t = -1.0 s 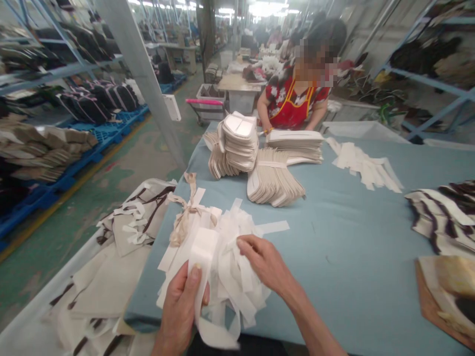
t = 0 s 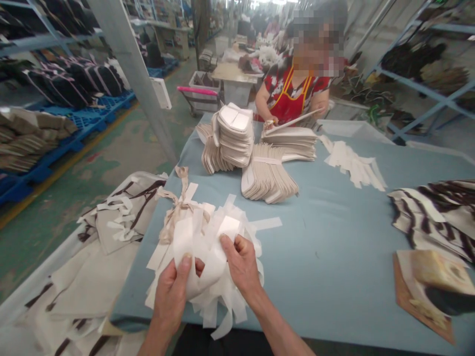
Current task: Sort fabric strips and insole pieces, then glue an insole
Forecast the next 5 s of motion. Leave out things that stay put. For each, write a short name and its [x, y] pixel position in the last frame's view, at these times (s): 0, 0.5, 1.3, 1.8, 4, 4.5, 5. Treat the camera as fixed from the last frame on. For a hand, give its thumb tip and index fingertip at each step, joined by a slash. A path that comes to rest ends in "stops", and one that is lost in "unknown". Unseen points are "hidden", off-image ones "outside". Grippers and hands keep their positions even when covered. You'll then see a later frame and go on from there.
bunch of white fabric strips: [185, 247] [182, 242] [185, 240] [190, 242] hidden [191, 237] [163, 250]
left hand: [192, 256]/[197, 267] [187, 251]/[195, 251] [189, 250]/[192, 259] [198, 254]/[199, 262] unknown
right hand: [224, 235]/[229, 252] [224, 239]/[226, 250] [231, 242]/[221, 238] [224, 235]/[223, 259] unknown

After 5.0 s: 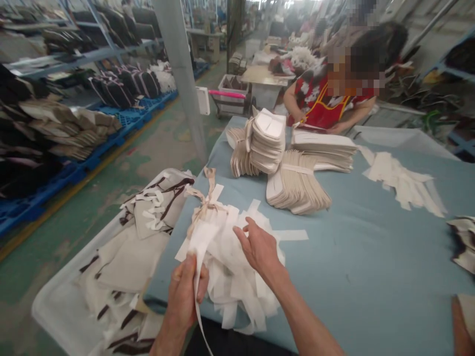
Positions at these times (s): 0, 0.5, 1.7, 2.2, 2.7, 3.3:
bunch of white fabric strips: [200, 247] [220, 243] [216, 242] [184, 237] [220, 242] [208, 245]
left hand: [192, 253]/[203, 282] [219, 253]/[219, 268] [219, 250]/[219, 267] [192, 245]/[198, 252] [220, 255]/[221, 273] [208, 253]/[215, 269]
right hand: [236, 227]/[239, 229] [223, 248]/[233, 261] [234, 239]/[235, 261] [240, 225]/[243, 227] [219, 248]/[227, 263] [242, 231]/[248, 238]

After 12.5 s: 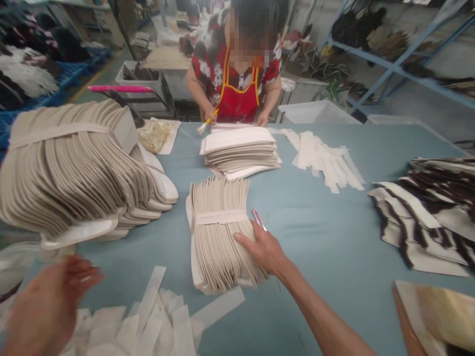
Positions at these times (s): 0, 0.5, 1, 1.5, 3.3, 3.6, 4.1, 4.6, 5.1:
knot-tied bundle of beige insoles: [221, 232] [235, 266] [258, 324] outside outside outside outside outside outside
pink thread snips: [258, 220] [258, 220] [258, 220] [258, 220] [258, 220] [258, 220] [258, 220] [259, 218] [272, 218]

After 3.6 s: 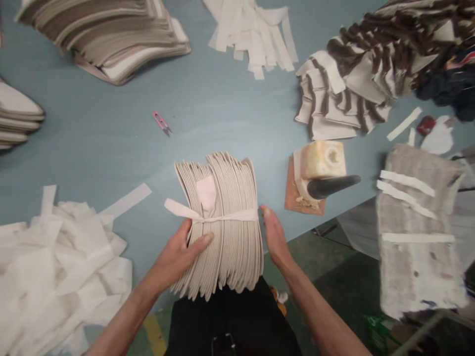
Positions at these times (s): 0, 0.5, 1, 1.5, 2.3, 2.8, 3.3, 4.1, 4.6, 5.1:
knot-tied bundle of beige insoles: [221, 223] [224, 233] [221, 223] [218, 226] [224, 218] stops
pink thread snips: [162, 124] [162, 124] [162, 129] [162, 119] [240, 233] [245, 222] [230, 208] [244, 223] [238, 205] [234, 202]
left hand: [212, 234]/[207, 220] [197, 217]/[194, 218] [193, 221]/[202, 222] [190, 210]/[193, 218] [183, 205]/[172, 198] [200, 228]/[200, 218] [203, 231]/[201, 222] [207, 252]/[213, 247] [205, 261]/[218, 254] [210, 252]/[217, 249]
right hand: [269, 214]/[262, 209] [213, 190]/[211, 188] [149, 125]/[166, 123] [149, 124]/[157, 127] [237, 235]/[238, 237] [235, 222]/[224, 213] [228, 210]/[224, 206] [246, 222]/[236, 221] [229, 206]/[228, 205] [225, 201]/[224, 202]

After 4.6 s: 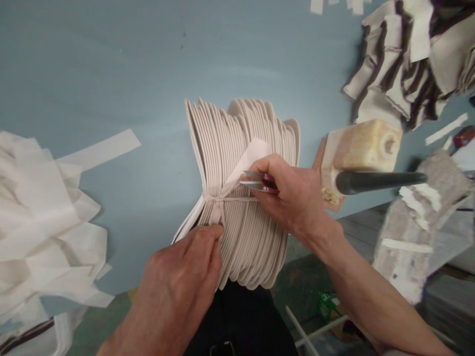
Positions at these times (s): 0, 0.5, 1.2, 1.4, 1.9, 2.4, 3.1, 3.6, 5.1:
knot-tied bundle of beige insoles: [241, 196] [242, 195] [247, 204] [238, 203] [236, 214] [235, 208] [222, 206] [217, 206] [210, 219]
pink thread snips: [259, 181] [256, 175] [263, 183] [262, 176] [297, 154] [210, 109] [252, 114] [253, 129] [220, 114]
left hand: [211, 250]/[229, 242] [221, 240]/[230, 236] [220, 244]/[202, 212] [207, 260]/[196, 223] [197, 280]/[169, 245] [189, 276]/[202, 254] [168, 270]/[154, 233] [166, 240]/[171, 213] [138, 270]/[157, 242]
right hand: [254, 179]/[251, 178] [252, 170]/[249, 171] [259, 175]/[254, 179] [255, 174]/[249, 166] [281, 146]/[269, 143] [217, 111]/[215, 119] [250, 114]/[254, 122] [250, 136]/[254, 135] [207, 106]/[231, 122]

